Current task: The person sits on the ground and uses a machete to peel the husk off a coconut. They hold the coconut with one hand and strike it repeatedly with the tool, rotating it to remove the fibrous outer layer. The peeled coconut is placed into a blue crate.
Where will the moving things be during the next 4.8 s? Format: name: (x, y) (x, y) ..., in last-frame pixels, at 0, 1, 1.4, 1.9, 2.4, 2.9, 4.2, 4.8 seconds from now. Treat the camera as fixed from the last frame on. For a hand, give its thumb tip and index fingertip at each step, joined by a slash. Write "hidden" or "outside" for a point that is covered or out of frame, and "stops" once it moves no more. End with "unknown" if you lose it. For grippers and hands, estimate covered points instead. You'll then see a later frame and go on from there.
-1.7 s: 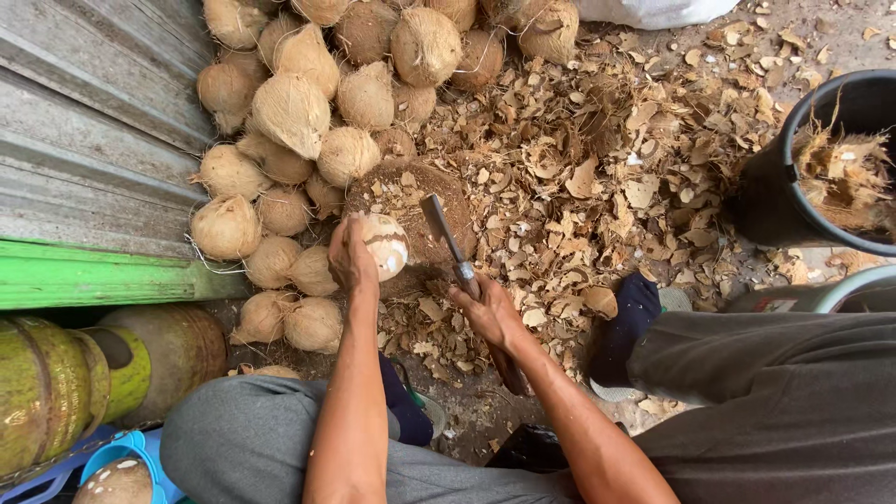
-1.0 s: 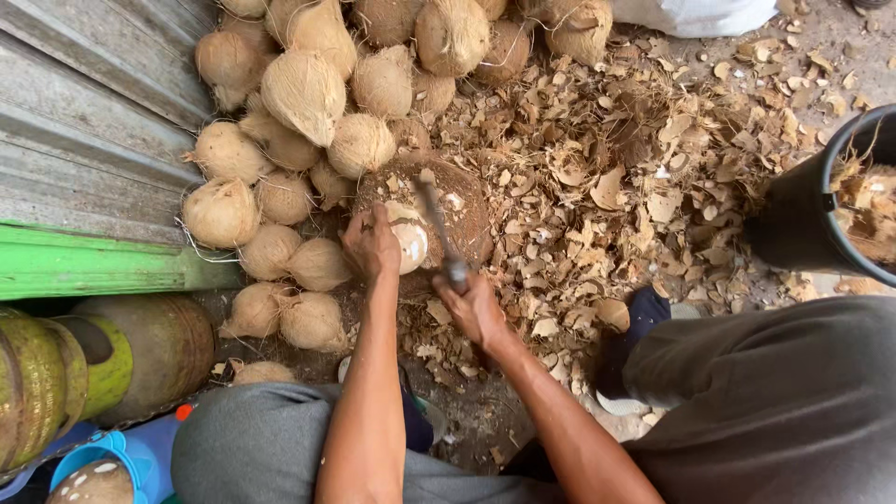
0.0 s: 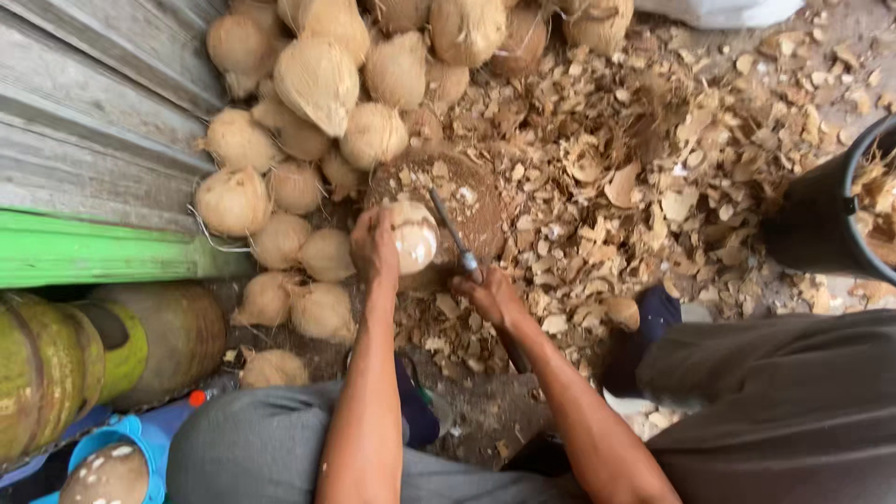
partly shelled coconut: (407, 237) (405, 254) (408, 256) (405, 257) (401, 268) (398, 261) (398, 253) (406, 261)
machete with wooden handle: (468, 260) (481, 268) (487, 273) (456, 284) (458, 299) (472, 275) (466, 279) (471, 291)
left hand: (381, 219)/(386, 220) (381, 229)/(391, 251) (384, 231)/(394, 246) (385, 222)/(393, 240) (386, 241)/(391, 260) (371, 246)/(382, 248) (368, 239)/(376, 240) (360, 243)/(382, 253)
right hand: (455, 289)/(461, 293) (457, 290)/(472, 311) (456, 288)/(471, 312) (445, 296)/(453, 310) (450, 320)/(451, 323) (457, 307)/(454, 307) (446, 293)/(460, 309) (458, 320)/(463, 326)

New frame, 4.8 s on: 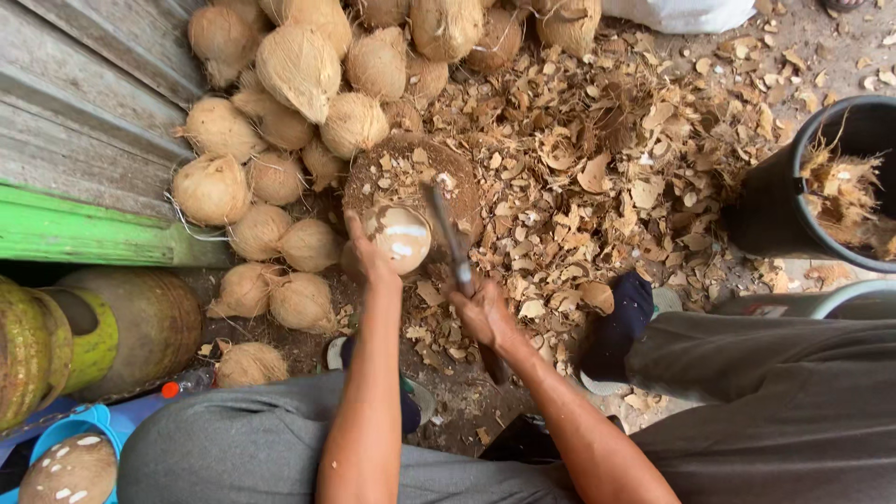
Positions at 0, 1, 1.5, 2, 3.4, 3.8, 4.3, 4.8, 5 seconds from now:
machete with wooden handle: (462, 270) (470, 248) (473, 251) (472, 259) (453, 255) (446, 262) (442, 262) (448, 269) (450, 266)
left hand: (350, 219)/(371, 232) (379, 215)/(372, 217) (361, 213)/(351, 244) (354, 206)/(360, 217) (357, 204)/(372, 226) (361, 208)/(372, 225) (361, 208)/(370, 224) (375, 220)/(372, 217) (374, 220)/(372, 222)
right hand: (448, 299)/(453, 305) (451, 275)/(447, 271) (458, 274)/(473, 286) (459, 276)/(461, 271) (431, 266)/(448, 286) (431, 270)/(435, 278) (429, 283)/(450, 295) (444, 291)/(438, 285) (440, 289)/(455, 306)

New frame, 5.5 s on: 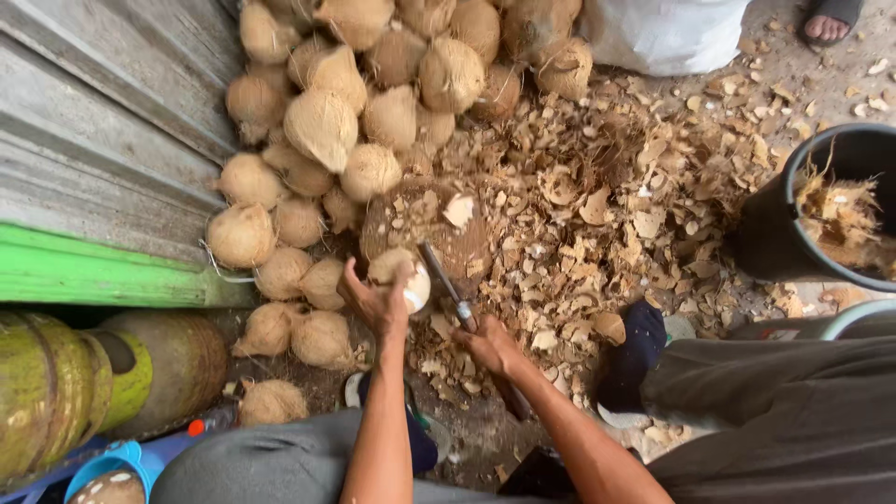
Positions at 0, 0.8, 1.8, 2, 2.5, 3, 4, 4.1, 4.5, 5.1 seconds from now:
partly shelled coconut: (399, 280) (393, 288) (395, 303) (395, 291) (398, 288) (394, 287) (388, 285) (387, 295) (401, 287) (393, 291)
machete with wooden handle: (462, 308) (453, 317) (457, 318) (471, 299) (448, 325) (456, 311) (442, 314) (444, 315) (454, 300) (454, 315)
left hand: (401, 264)/(349, 264) (371, 255)/(377, 274) (379, 264)/(378, 271) (365, 269)/(366, 291) (364, 263)/(370, 291) (359, 260)/(363, 288) (358, 258)/(359, 283) (357, 262)/(357, 287) (371, 261)/(375, 281) (361, 261)/(370, 285)
right hand: (454, 339)/(459, 351) (441, 330)/(448, 340) (449, 337)/(449, 333) (456, 324)/(456, 324) (443, 330)/(448, 330) (452, 326)/(455, 335) (440, 335)/(431, 321) (436, 333)/(449, 344) (446, 334)/(454, 339) (458, 327)/(459, 339)

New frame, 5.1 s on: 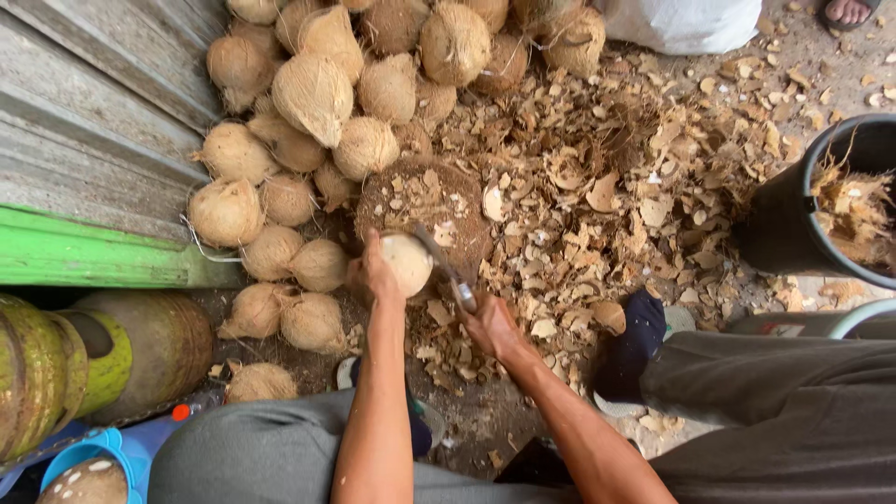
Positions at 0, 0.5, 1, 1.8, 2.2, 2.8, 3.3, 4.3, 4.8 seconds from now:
machete with wooden handle: (463, 291) (468, 292) (464, 295) (477, 269) (474, 277) (460, 273) (457, 269) (462, 282) (453, 277)
left hand: (369, 231)/(378, 257) (381, 227)/(387, 251) (376, 234)/(375, 258) (377, 223)/(385, 224) (377, 220)/(386, 229) (378, 217)/(392, 227) (373, 226)/(384, 241) (384, 222)/(399, 232) (379, 229)/(385, 235)
right hand: (468, 304)/(468, 317) (457, 313)/(458, 311) (449, 312)/(443, 303) (470, 284)/(460, 286) (450, 281)/(458, 299) (444, 287)/(461, 306) (452, 287)/(456, 292) (450, 291)/(451, 295) (440, 298)/(440, 305)

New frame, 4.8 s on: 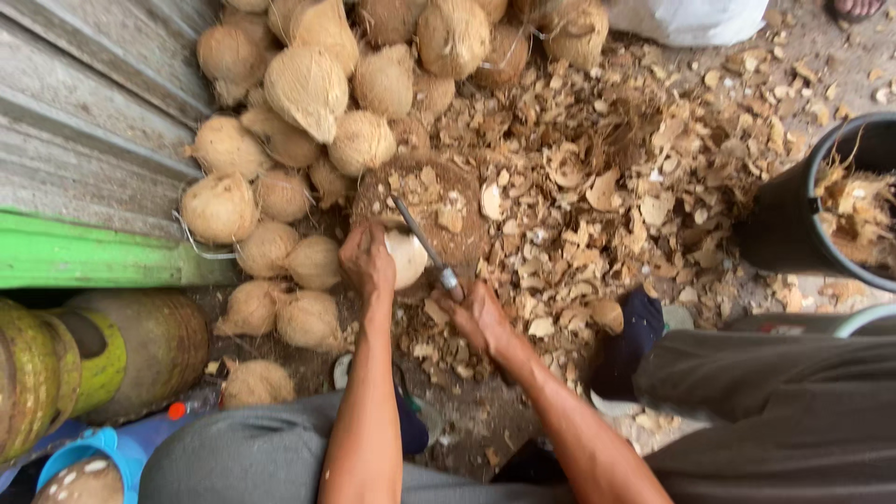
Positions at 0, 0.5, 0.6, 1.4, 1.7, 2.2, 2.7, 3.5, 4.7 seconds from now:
partly shelled coconut: (398, 256) (399, 237) (401, 255) (391, 264) (391, 266) (404, 276) (400, 268) stops
machete with wooden handle: (448, 277) (460, 266) (469, 280) (452, 289) (450, 291) (476, 291) (461, 295) stops
left hand: (373, 228)/(379, 234) (377, 215)/(382, 220) (380, 223)/(377, 224) (384, 238)/(373, 233) (386, 242)/(371, 233) (369, 242)/(371, 239) (372, 242)/(381, 254) (378, 240)/(380, 252) (385, 243)/(378, 238)
right hand: (435, 298)/(434, 305) (452, 291)/(465, 276) (449, 305)/(450, 289) (439, 306)/(461, 320) (435, 309)/(445, 278) (459, 303)/(462, 302) (457, 308)/(460, 312) (452, 310)/(459, 320) (440, 305)/(459, 326)

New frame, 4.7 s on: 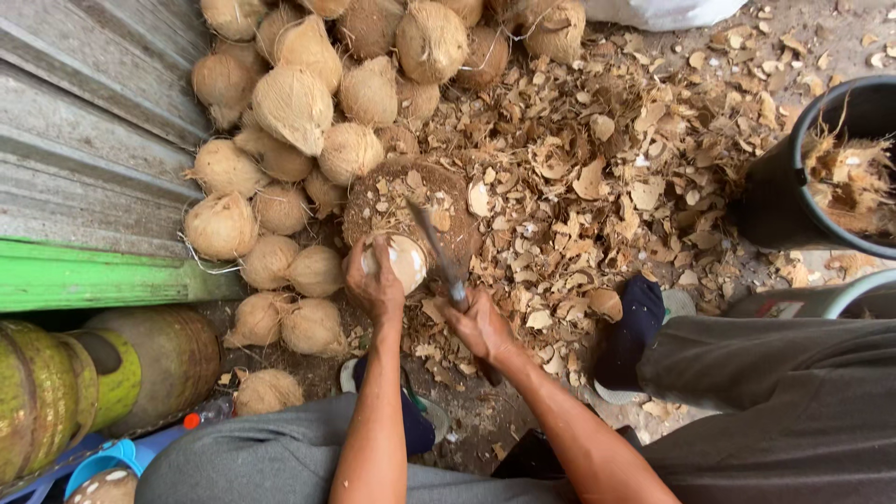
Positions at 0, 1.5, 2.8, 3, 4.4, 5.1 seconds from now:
partly shelled coconut: (393, 263) (400, 251) (398, 258) (396, 250) (394, 248) (386, 243)
machete with wooden handle: (458, 290) (455, 290) (455, 289) (453, 280) (465, 258) (443, 264)
left hand: (378, 240)/(372, 236) (372, 222)/(382, 237) (369, 225)/(384, 242) (375, 222)/(382, 240) (380, 225)/(373, 220) (380, 215)/(371, 216)
right hand: (435, 298)/(455, 318) (459, 299)/(468, 310) (444, 302)/(452, 310) (448, 300)/(451, 314) (442, 275)/(453, 292) (430, 289)/(446, 300)

